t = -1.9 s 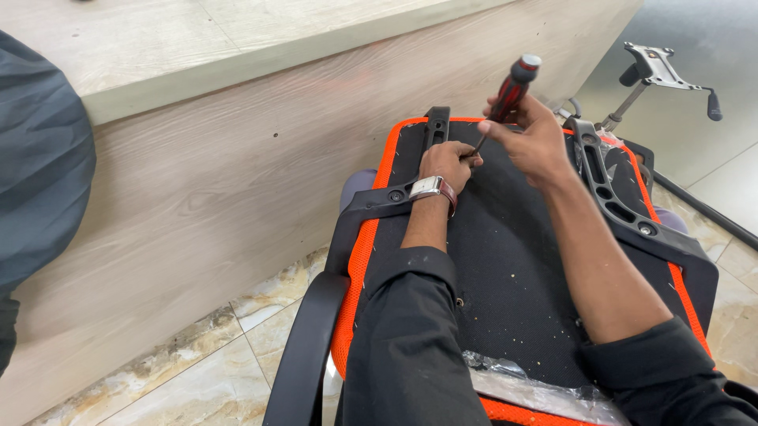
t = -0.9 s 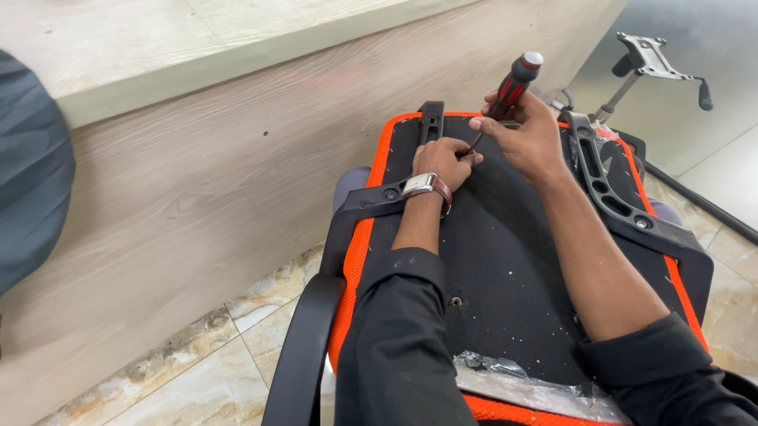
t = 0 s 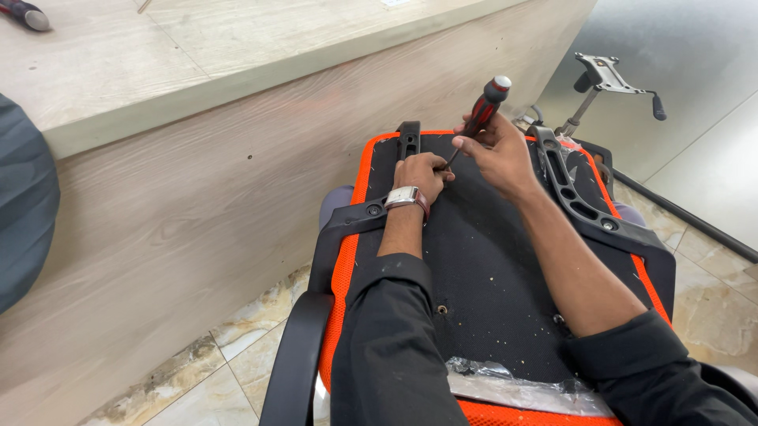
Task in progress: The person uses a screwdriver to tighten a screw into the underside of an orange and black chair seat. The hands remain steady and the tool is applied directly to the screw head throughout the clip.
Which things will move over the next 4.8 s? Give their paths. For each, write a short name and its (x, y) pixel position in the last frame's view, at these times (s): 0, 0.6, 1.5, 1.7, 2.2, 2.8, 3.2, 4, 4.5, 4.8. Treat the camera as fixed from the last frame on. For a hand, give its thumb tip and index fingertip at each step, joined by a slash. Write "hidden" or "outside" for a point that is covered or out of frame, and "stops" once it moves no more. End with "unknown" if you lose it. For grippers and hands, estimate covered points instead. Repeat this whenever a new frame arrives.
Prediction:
right hand: (457, 142)/(467, 117) (452, 151)/(459, 129) (456, 147)/(478, 127) (458, 149)/(466, 116) (454, 146)/(462, 115) (457, 146)/(462, 119) (454, 148)/(459, 118) (453, 145)/(468, 122) (451, 145)/(468, 129) (454, 145)/(464, 119)

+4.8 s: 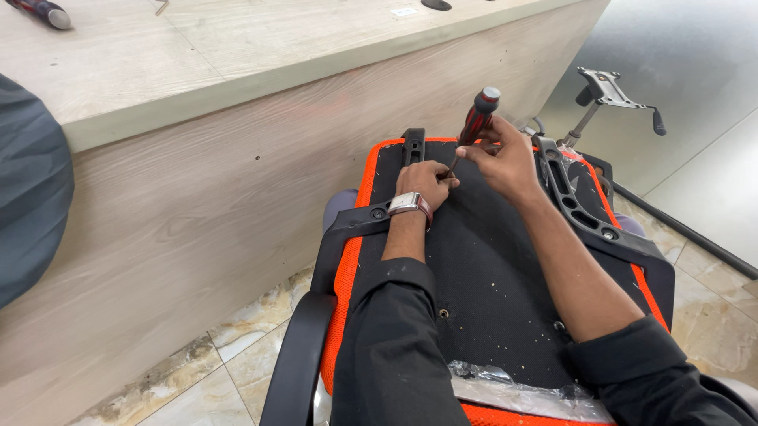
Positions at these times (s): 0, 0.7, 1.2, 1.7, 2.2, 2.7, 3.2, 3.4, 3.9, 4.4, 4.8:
right hand: (458, 153)/(468, 128) (459, 158)/(477, 140) (454, 159)/(472, 137) (452, 153)/(470, 130) (459, 155)/(475, 137) (457, 154)/(469, 133) (459, 150)/(470, 132) (454, 155)/(469, 142) (459, 164)/(478, 148) (463, 152)/(476, 130) (464, 156)/(467, 123)

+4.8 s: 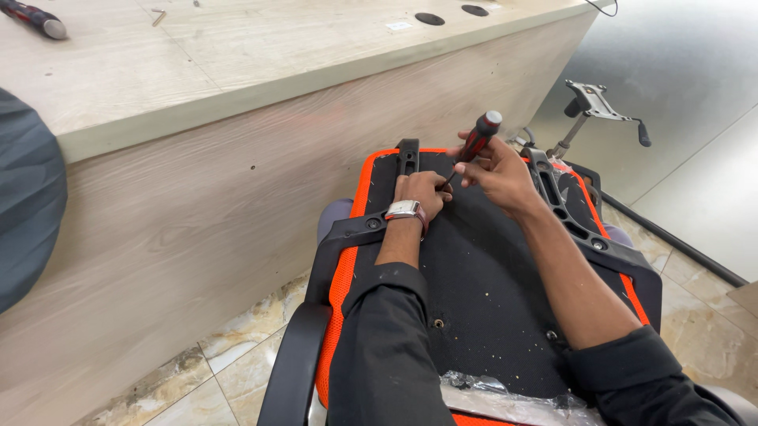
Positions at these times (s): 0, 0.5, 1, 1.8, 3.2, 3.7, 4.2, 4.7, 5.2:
right hand: (459, 166)/(461, 135) (462, 158)/(469, 131) (456, 162)/(470, 137) (465, 157)/(468, 132) (463, 157)/(470, 135) (463, 154)/(472, 123) (462, 154)/(471, 127) (471, 155)/(475, 125) (471, 156)/(478, 123)

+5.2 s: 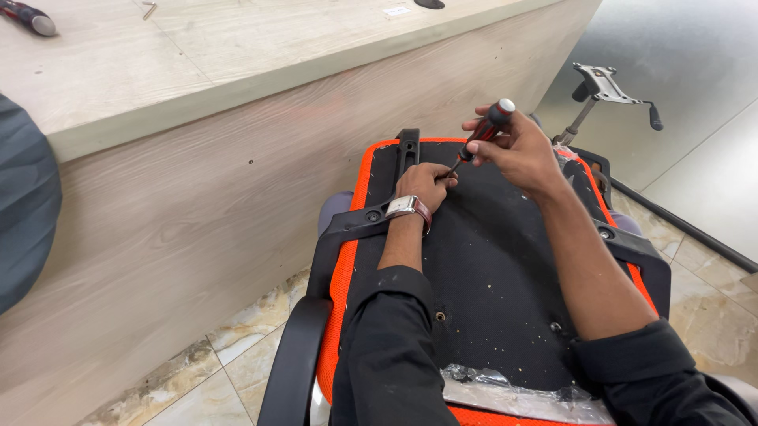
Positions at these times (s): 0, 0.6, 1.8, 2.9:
red and black screwdriver: (482, 133) (482, 129) (473, 127) (520, 101)
left hand: (452, 179)/(456, 179) (454, 181)/(455, 179) (458, 181)/(448, 181) (470, 167)/(459, 161)
right hand: (472, 145)/(479, 110) (470, 142)/(479, 115) (454, 153)/(472, 132) (502, 124)/(509, 96)

